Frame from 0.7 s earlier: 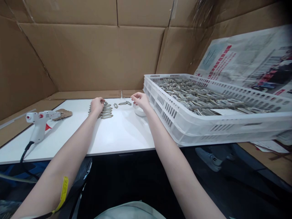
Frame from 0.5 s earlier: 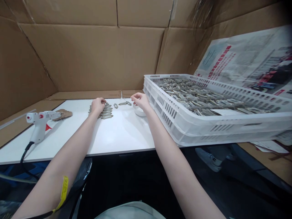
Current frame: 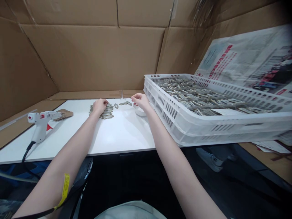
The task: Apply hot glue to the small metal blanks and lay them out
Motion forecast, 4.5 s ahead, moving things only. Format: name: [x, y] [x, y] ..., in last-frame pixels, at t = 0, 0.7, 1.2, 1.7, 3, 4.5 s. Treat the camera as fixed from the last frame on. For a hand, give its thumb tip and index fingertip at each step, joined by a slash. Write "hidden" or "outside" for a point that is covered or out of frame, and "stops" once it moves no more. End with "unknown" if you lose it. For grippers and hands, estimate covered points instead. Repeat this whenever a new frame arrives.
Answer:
small oval metal blank: [116, 106] [117, 106] [121, 107] [127, 103] [129, 102] [105, 102]
left hand: [106, 104]/[108, 103] [119, 109]/[120, 105] [119, 108]/[121, 104] [126, 106]/[126, 102] [130, 104]/[128, 102] [102, 105]/[106, 103]
right hand: [132, 98]/[132, 100] [138, 110]/[137, 109] [135, 104]/[137, 102] [131, 100]/[132, 101] [128, 102]/[132, 100] [132, 98]/[133, 99]

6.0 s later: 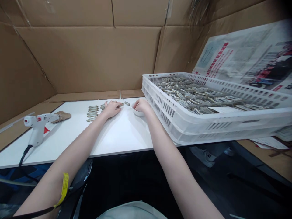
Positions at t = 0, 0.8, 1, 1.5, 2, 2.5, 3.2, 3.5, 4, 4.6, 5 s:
left hand: [121, 109]/[123, 106] [118, 108]/[120, 104] [117, 109]/[121, 105] [117, 109]/[120, 106] [117, 108]/[119, 106] [120, 107]/[120, 105] [125, 106]/[124, 103] [125, 105]/[124, 101] stops
right hand: [137, 110]/[134, 109] [139, 110]/[135, 108] [139, 110]/[135, 107] [139, 110]/[135, 108] [137, 106]/[135, 105] [134, 102]/[136, 101] [129, 102]/[131, 100] [128, 103]/[130, 101] [125, 104]/[128, 101] [125, 103]/[127, 102] [124, 100]/[128, 101]

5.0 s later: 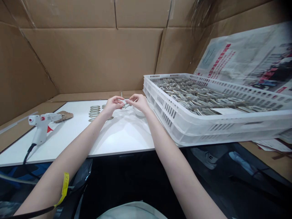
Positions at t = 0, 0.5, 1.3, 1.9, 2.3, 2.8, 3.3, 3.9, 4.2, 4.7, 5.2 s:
small oval metal blank: [125, 102] [123, 114] [120, 115] stops
left hand: [125, 104]/[124, 100] [121, 112]/[122, 109] [121, 112]/[121, 111] [117, 106]/[118, 108] [127, 108]/[132, 104] [125, 107]/[131, 103] [123, 104]/[127, 100] [124, 104]/[123, 101] stops
right hand: [125, 101]/[129, 102] [130, 94]/[132, 101] [137, 101]/[136, 102] [139, 111]/[136, 109] [139, 111]/[136, 109] [139, 110]/[136, 107] [139, 111]/[136, 109] stops

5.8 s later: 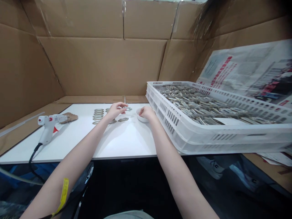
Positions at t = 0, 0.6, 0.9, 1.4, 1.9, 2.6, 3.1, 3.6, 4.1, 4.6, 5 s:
right hand: [142, 117]/[139, 116] [141, 111]/[139, 110] [138, 111]/[139, 109] [139, 107]/[137, 105] [135, 108]/[136, 106] [132, 107]/[135, 105] [130, 107]/[134, 105] [130, 107]/[133, 106] [129, 108]/[132, 106] stops

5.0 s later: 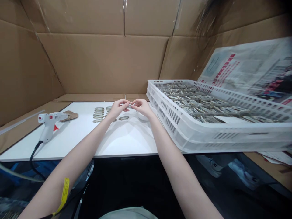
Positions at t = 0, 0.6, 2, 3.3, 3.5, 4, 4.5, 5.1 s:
white hot glue gun: [50, 122] [50, 122] [50, 122] [50, 122] [50, 122] [50, 122] [48, 125] [91, 129]
small oval metal blank: [130, 106] [130, 107] [128, 109] [129, 105] [129, 104] [127, 103] [121, 109] [133, 133]
left hand: [131, 103]/[131, 104] [132, 106]/[131, 105] [128, 109]/[127, 108] [125, 96]/[127, 97] [105, 116]/[111, 101] [44, 131]/[43, 130] [52, 133]/[47, 133] [98, 138]/[100, 134]
right hand: [130, 106]/[131, 105] [130, 107]/[131, 106] [134, 104]/[134, 103] [128, 106]/[129, 106] [129, 104]/[129, 105] [127, 102]/[128, 104] [120, 109]/[121, 110] [131, 132]/[132, 133]

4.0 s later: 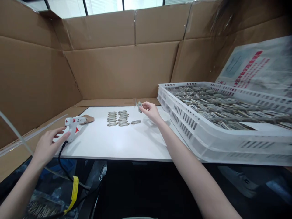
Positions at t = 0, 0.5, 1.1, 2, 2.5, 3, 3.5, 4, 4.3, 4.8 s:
white hot glue gun: [73, 126] [72, 127] [109, 132] [132, 147] [132, 147] [133, 148] stops
small oval metal blank: [140, 107] [135, 114] [147, 137] [149, 136] stops
left hand: [69, 132]/[68, 131] [74, 134]/[70, 133] [114, 140]/[115, 137] [129, 152]/[127, 150] [130, 151]/[127, 149] [128, 150]/[127, 151] stops
right hand: [139, 107]/[141, 108] [134, 114]/[135, 114] [145, 136]/[145, 137] [147, 134]/[146, 136] stops

